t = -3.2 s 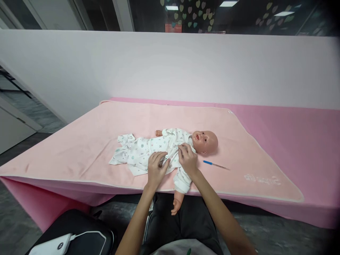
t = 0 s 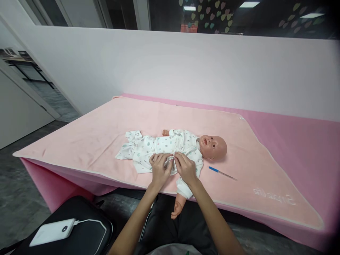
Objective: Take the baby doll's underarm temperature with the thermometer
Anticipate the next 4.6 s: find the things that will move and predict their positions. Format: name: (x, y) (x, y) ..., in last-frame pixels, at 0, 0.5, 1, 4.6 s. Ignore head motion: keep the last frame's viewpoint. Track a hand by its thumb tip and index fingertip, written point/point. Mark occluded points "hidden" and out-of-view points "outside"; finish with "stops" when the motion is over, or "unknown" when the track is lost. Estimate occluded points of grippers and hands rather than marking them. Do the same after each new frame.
thin thermometer with blue end: (222, 173) (222, 173) (222, 173) (226, 166)
left hand: (172, 160)/(173, 157) (170, 160)/(173, 158) (154, 160)/(155, 159) unknown
right hand: (176, 159)/(173, 155) (175, 159)/(173, 157) (177, 157)/(177, 155) (227, 160)/(234, 179)

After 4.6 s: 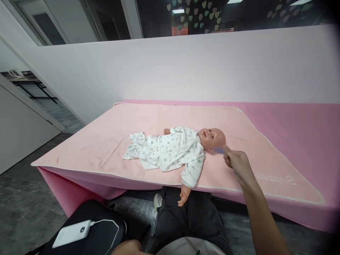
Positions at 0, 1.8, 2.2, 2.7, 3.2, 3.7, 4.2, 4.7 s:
thin thermometer with blue end: (223, 151) (220, 159) (222, 160) stops
right hand: (223, 146)/(232, 162) (231, 151)/(231, 164) (228, 153)/(226, 152) (193, 147)/(188, 140) (194, 145)/(193, 139) (194, 144)/(193, 142) stops

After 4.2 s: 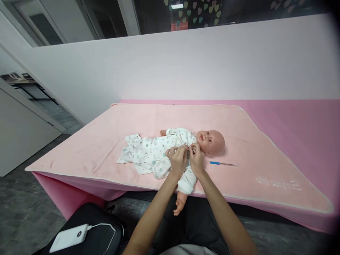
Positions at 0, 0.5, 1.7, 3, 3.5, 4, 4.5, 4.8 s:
left hand: (186, 149)/(188, 149) (186, 149)/(188, 148) (178, 155)/(179, 150) stops
right hand: (190, 147)/(190, 147) (190, 148)/(188, 146) (195, 148)/(194, 143) (181, 152)/(179, 151) (181, 155)/(179, 153) stops

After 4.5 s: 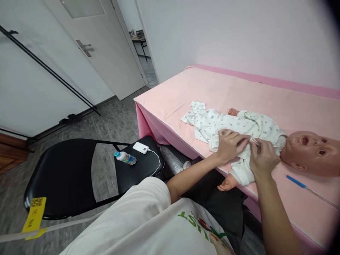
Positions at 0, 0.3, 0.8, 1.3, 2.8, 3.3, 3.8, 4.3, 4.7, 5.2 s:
thin thermometer with blue end: (311, 191) (311, 191) (311, 191) (311, 191) (298, 179) (297, 184) (294, 140) hidden hidden hidden
baby doll in white patterned onesie: (248, 132) (249, 133) (247, 134) (247, 133) (247, 133) (247, 133) (243, 133) (246, 135) (249, 133) (241, 133)
left hand: (249, 139)/(249, 138) (248, 138)/(249, 138) (244, 137)/(248, 135) (234, 136)/(236, 137) (236, 121)/(241, 120) (259, 143)/(262, 137) (259, 99)/(254, 107) (263, 126)/(269, 120) (227, 118)/(239, 116) (261, 114)/(256, 112)
right hand: (251, 142)/(253, 140) (250, 141)/(252, 141) (258, 139)/(255, 137) (250, 143)/(245, 136) (335, 187)/(331, 175) (327, 202)/(319, 197) (330, 152)/(320, 147) unknown

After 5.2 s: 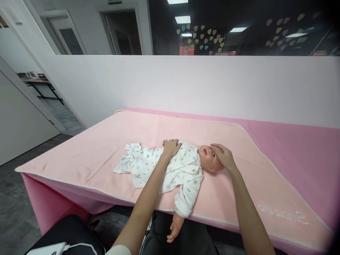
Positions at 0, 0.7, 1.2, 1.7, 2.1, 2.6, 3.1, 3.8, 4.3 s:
left hand: (182, 143)/(180, 142) (170, 149)/(174, 144) (171, 149)/(174, 141) (175, 147)/(176, 141) (175, 147)/(176, 144) (175, 148)/(176, 144) (173, 147)/(173, 143) (172, 150)/(172, 144) (173, 150)/(172, 145)

